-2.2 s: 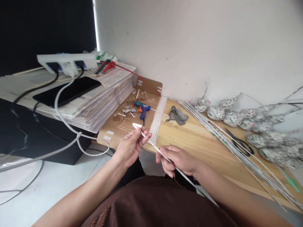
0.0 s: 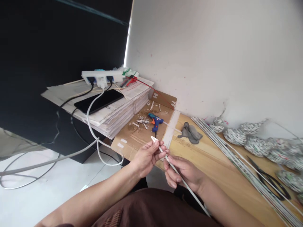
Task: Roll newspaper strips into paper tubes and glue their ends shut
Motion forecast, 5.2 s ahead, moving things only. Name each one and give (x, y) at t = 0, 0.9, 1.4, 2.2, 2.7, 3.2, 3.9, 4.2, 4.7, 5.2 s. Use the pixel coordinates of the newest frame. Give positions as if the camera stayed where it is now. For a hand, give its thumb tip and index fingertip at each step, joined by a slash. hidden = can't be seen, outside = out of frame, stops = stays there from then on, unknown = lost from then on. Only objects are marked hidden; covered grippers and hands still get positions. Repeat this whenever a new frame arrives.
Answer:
rolled newspaper tube: (179, 177) (176, 163) (179, 171) (177, 168) (179, 179) (176, 179) (159, 141) (157, 145) (157, 144) (163, 154)
left hand: (159, 141)/(162, 144) (151, 134)/(154, 135) (149, 134)/(153, 134) (147, 131)/(151, 131) (156, 140)/(159, 142) (153, 143)/(160, 143) (150, 140)/(152, 141) (157, 141)/(155, 146) (158, 144)/(157, 148) (154, 139)/(155, 141)
right hand: (168, 154)/(167, 167) (178, 168)/(179, 174) (184, 171)/(184, 187) (190, 188)/(194, 202) (164, 160)/(162, 160) (153, 146)/(152, 152) (158, 142)/(157, 144) (157, 146)/(157, 150) (157, 146)/(159, 151) (163, 157)/(164, 164)

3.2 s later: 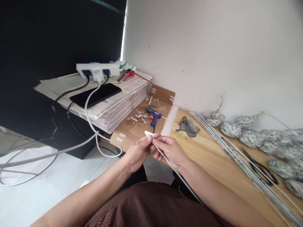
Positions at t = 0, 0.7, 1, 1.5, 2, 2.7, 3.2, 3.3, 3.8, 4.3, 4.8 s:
rolled newspaper tube: (174, 169) (158, 135) (156, 138) (156, 137) (162, 147) (161, 148) (164, 152) (170, 161) (163, 153) (161, 155) (160, 159)
left hand: (152, 136)/(158, 136) (149, 133)/(151, 135) (156, 134)/(154, 139) (157, 137)/(156, 141) (153, 133)/(153, 134) (154, 135)/(154, 135) (150, 133)/(151, 132) (149, 134)/(151, 133) (147, 132)/(149, 132) (146, 134)/(147, 133) (138, 130)/(138, 129)
right hand: (152, 139)/(151, 145) (157, 135)/(156, 138) (156, 139)/(156, 143) (156, 139)/(158, 144) (162, 149)/(163, 156) (162, 151)/(162, 159) (166, 153)/(164, 161) (167, 151)/(163, 164) (166, 153)/(161, 163) (161, 150)/(157, 161) (148, 118)/(155, 126)

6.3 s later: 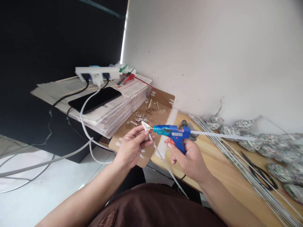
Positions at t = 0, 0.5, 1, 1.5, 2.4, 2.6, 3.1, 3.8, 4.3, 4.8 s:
rolled newspaper tube: (166, 164) (167, 164) (166, 163) (164, 163) (159, 164) (157, 164) (156, 165) (168, 171) (189, 178) (179, 155)
blue hot glue gun: (178, 134) (178, 135) (178, 135) (181, 135) (177, 131) (170, 123) (155, 113) (154, 117) stops
left hand: (149, 132)/(147, 127) (151, 132)/(148, 128) (152, 132)/(149, 128) (150, 132)/(148, 128) (143, 132)/(142, 129) (141, 134)/(139, 130) (140, 137)/(138, 136) (149, 136)/(148, 134) (163, 142)/(161, 140) (172, 144)/(167, 142)
right hand: (169, 143)/(169, 146) (169, 145)/(171, 148) (170, 145)/(174, 150) (171, 144)/(176, 151) (167, 140)/(170, 144) (164, 128)/(163, 134) (153, 112)/(152, 120) (152, 151)/(154, 154) (171, 153)/(172, 165) (180, 157)/(175, 164)

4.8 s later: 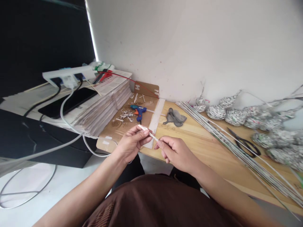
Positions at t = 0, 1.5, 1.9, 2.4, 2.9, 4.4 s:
rolled newspaper tube: (158, 141) (152, 144) (170, 138) (170, 128) (170, 123) (164, 152)
left hand: (149, 131)/(146, 131) (111, 152)/(113, 149) (113, 149)/(116, 145) (114, 148)/(118, 144) (114, 146)/(118, 143) (117, 140)/(120, 140)
right hand: (158, 142)/(157, 150) (122, 148)/(119, 148) (121, 143)/(119, 144) (122, 140)/(119, 142) (123, 141)/(122, 142) (125, 143)/(120, 142)

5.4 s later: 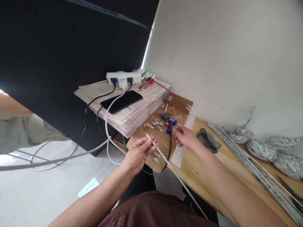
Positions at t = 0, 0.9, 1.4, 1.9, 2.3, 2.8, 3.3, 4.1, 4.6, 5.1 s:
rolled newspaper tube: (177, 176) (175, 175) (170, 172) (172, 172) (171, 173) (170, 172) (172, 173) (175, 171) (189, 165) (215, 191)
blue hot glue gun: (170, 122) (171, 121) (180, 121) (180, 135) (178, 135) (177, 135) (175, 121) (170, 123) stops
left hand: (151, 139)/(153, 138) (150, 138)/(152, 139) (148, 136)/(149, 132) (149, 133)/(150, 129) (150, 135)/(150, 131) (150, 135)/(151, 132) (151, 139)/(149, 136) (156, 140)/(155, 136) (177, 149)/(173, 146) (192, 155)/(188, 156)
right hand: (172, 130)/(173, 134) (165, 125)/(170, 133) (175, 130)/(175, 131) (174, 146)/(172, 145) (173, 147)/(170, 144) (172, 145)/(171, 144) (171, 127)/(170, 128) (168, 132)/(172, 139) (189, 163)/(184, 171) (205, 175)/(198, 183)

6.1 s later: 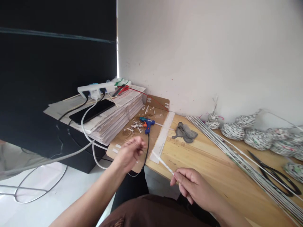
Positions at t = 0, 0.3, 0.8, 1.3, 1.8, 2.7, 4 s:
rolled newspaper tube: (175, 176) (180, 175) (182, 179) (259, 195) (269, 179) (266, 185) (266, 185)
left hand: (140, 138)/(140, 139) (117, 130)/(119, 133) (162, 153)/(162, 154) (156, 138)/(154, 135) (151, 141)/(149, 151) (186, 157)/(181, 155) (184, 151)/(184, 155)
right hand: (175, 171)/(173, 185) (178, 170)/(175, 183) (182, 177)/(179, 188) (243, 178)/(235, 178) (234, 155)/(233, 147) (227, 157)/(226, 152) (228, 155)/(225, 153)

